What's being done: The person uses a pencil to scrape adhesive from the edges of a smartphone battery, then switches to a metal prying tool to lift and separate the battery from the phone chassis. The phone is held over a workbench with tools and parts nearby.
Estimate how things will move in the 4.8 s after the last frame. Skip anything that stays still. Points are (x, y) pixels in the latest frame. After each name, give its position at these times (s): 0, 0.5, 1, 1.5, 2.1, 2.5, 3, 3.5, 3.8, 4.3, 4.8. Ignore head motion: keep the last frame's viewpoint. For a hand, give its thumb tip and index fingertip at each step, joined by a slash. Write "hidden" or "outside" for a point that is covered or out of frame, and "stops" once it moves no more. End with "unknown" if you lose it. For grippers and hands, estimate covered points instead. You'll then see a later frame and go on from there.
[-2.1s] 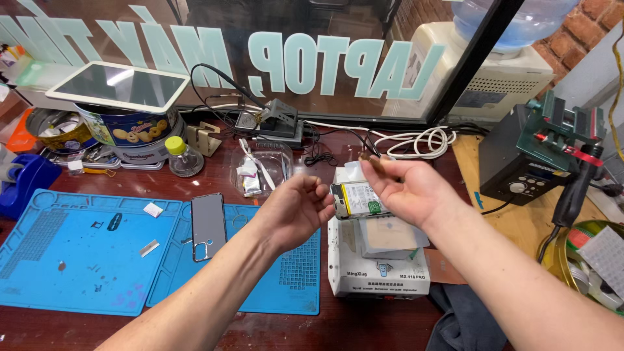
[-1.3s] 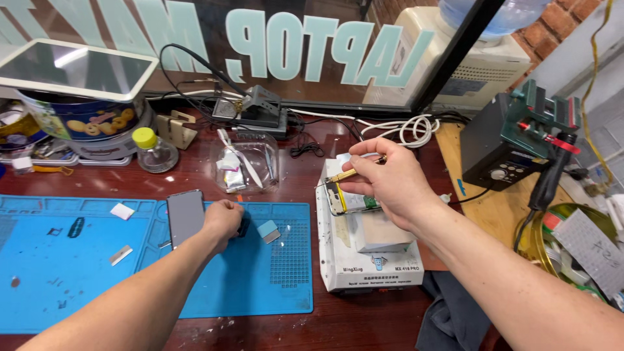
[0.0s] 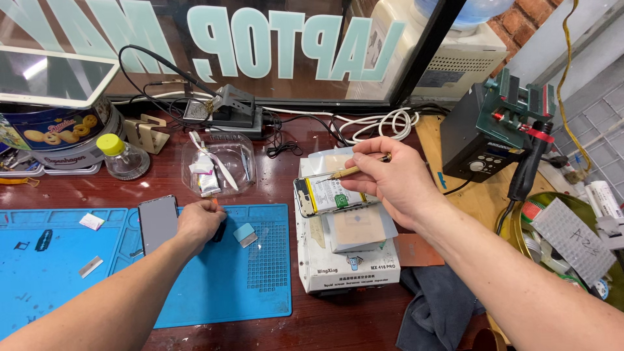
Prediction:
brass-colored precision screwdriver: (352, 171) (347, 171) (344, 168) (338, 166) (401, 156) (391, 181) (394, 184) (385, 195) (382, 196) hidden hidden
left hand: (224, 214)/(223, 217) (225, 213)/(221, 216) (222, 211)/(222, 209) (303, 181)/(303, 184) (246, 219)/(246, 193) (355, 206)/(340, 177) (368, 217)/(348, 187) (366, 220)/(345, 188) (369, 218)/(344, 187) (369, 216)/(350, 176) (369, 215)/(345, 184)
right hand: (356, 154)/(354, 153) (352, 155)/(349, 152) (346, 153)/(344, 150) (346, 150)/(343, 142) (401, 140)/(403, 125) (393, 168)/(392, 156) (395, 170)/(394, 159) (375, 182)/(382, 173) (379, 175)/(381, 173) (370, 177)/(357, 173) (373, 179)/(370, 171)

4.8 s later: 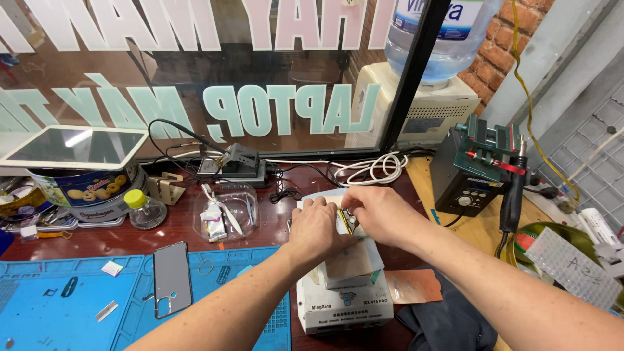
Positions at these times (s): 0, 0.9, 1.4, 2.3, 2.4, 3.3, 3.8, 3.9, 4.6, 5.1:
brass-colored precision screwdriver: hidden (355, 215) (356, 197) (388, 209) (387, 207) (375, 205) (362, 202) (364, 201) (380, 186) (376, 192)
left hand: (352, 244)/(330, 217) (355, 244)/(331, 216) (259, 224)/(259, 225) (239, 221)/(236, 220) (249, 206)/(251, 202) (348, 244)/(332, 220) (347, 247)/(331, 220) (347, 247)/(331, 220) (347, 214)/(344, 214) (348, 216)/(350, 216)
right hand: (349, 210)/(347, 203) (358, 205)/(354, 199) (356, 191)/(353, 184) (388, 204)/(388, 196) (387, 201)/(388, 192) (375, 198)/(374, 190) (365, 193)/(358, 185) (368, 192)/(360, 185) (377, 182)/(375, 172) (377, 186)/(375, 177)

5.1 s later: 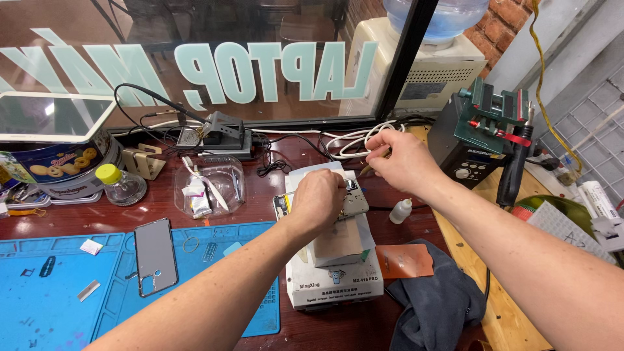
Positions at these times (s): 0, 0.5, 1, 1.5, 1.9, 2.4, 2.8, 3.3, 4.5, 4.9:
brass-colored precision screwdriver: (371, 165) (366, 165) (364, 163) (372, 171) (357, 178) (388, 180) (367, 235) (358, 238) (366, 186) (365, 190)
opened smartphone with exposed battery: (323, 204) (323, 204) (323, 204) (323, 204) (323, 204) (323, 204) (336, 199) (331, 207) (312, 216) (312, 217)
left hand: (342, 191)/(343, 190) (341, 189)/(344, 188) (342, 186)/(343, 183) (236, 200)/(242, 192) (210, 231)/(210, 220) (221, 209)/(225, 200) (340, 215)/(323, 183) (341, 225)/(320, 183) (290, 216)/(298, 219) (293, 220)/(298, 224)
right hand: (374, 159)/(371, 149) (368, 160)/(360, 150) (363, 156)/(362, 148) (372, 163)/(370, 158) (361, 170)/(358, 166) (395, 167)/(392, 163) (368, 219)/(367, 223) (363, 226)/(363, 230) (367, 172)/(364, 166) (367, 175)/(363, 171)

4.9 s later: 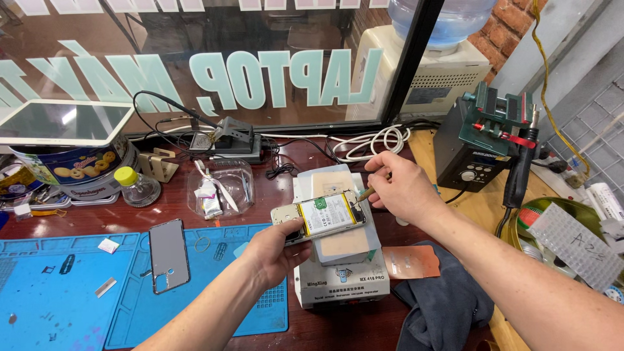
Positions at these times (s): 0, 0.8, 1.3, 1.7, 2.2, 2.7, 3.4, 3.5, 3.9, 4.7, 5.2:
brass-colored precision screwdriver: (371, 190) (355, 198) (354, 195) (357, 193) (358, 189) (361, 190) (381, 191) (381, 191) (379, 197) (376, 195) (373, 193)
left hand: (300, 220)/(305, 225) (344, 215)/(348, 206) (341, 217)/(347, 207) (341, 218)/(346, 206) (344, 218)/(345, 205) (346, 215)/(347, 205) (354, 205)/(363, 188) (357, 207)/(364, 189) (350, 212)/(359, 186) (345, 200)/(352, 179) (219, 224)/(219, 211)
right hand: (372, 176)/(369, 172) (354, 189)/(344, 178) (354, 176)/(343, 174) (353, 180)/(348, 176) (363, 182)/(351, 176) (365, 180)/(356, 175) (383, 181)/(377, 176) (382, 182)/(377, 177) (377, 187)/(372, 182) (374, 185)/(370, 182) (372, 184)/(367, 179)

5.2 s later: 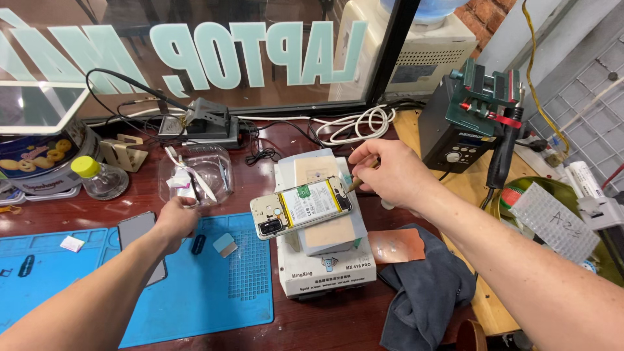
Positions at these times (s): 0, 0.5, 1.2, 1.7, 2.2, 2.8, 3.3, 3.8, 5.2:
brass-colored precision screwdriver: (359, 179) (357, 180) (357, 175) (356, 175) (349, 173) (358, 169) (353, 168) (349, 167) (341, 164)
left hand: (196, 215)/(194, 202) (202, 218)/(202, 196) (201, 219)/(203, 197) (200, 216)/(201, 197) (203, 224)/(209, 195) (211, 174)/(216, 167) (341, 220)/(315, 190) stops
right hand: (358, 170)/(352, 164) (353, 171)/(351, 166) (355, 166)/(353, 158) (355, 168)/(353, 160) (348, 165)/(347, 158) (358, 161)/(356, 152) (353, 159)/(352, 152) (349, 158)/(346, 153) (341, 154)/(330, 148)

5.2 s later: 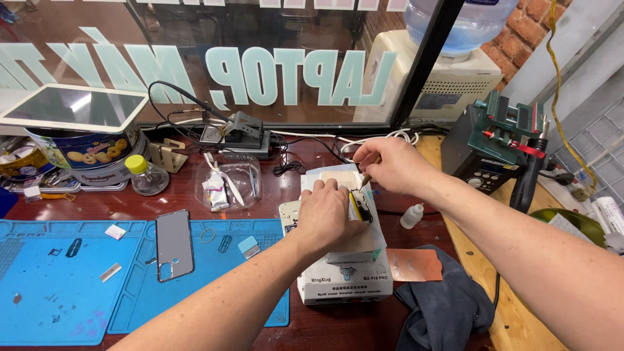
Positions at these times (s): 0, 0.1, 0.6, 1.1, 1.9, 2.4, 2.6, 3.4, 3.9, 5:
brass-colored precision screwdriver: (367, 178) (369, 177) (367, 176) (379, 179) (387, 188) (387, 193) (386, 193) (374, 197) stops
left hand: (364, 229)/(343, 203) (365, 229)/(343, 204) (350, 199)/(345, 197) (228, 222)/(228, 220) (248, 181)/(248, 181) (364, 230)/(345, 195) stops
right hand: (368, 169)/(358, 163) (369, 167)/(360, 160) (368, 168)/(360, 159) (381, 170)/(376, 164) (381, 181)/(379, 172) (383, 185)/(381, 176) (383, 185)/(381, 177) (375, 186)/(364, 175) (374, 180)/(363, 174) (385, 189)/(366, 184)

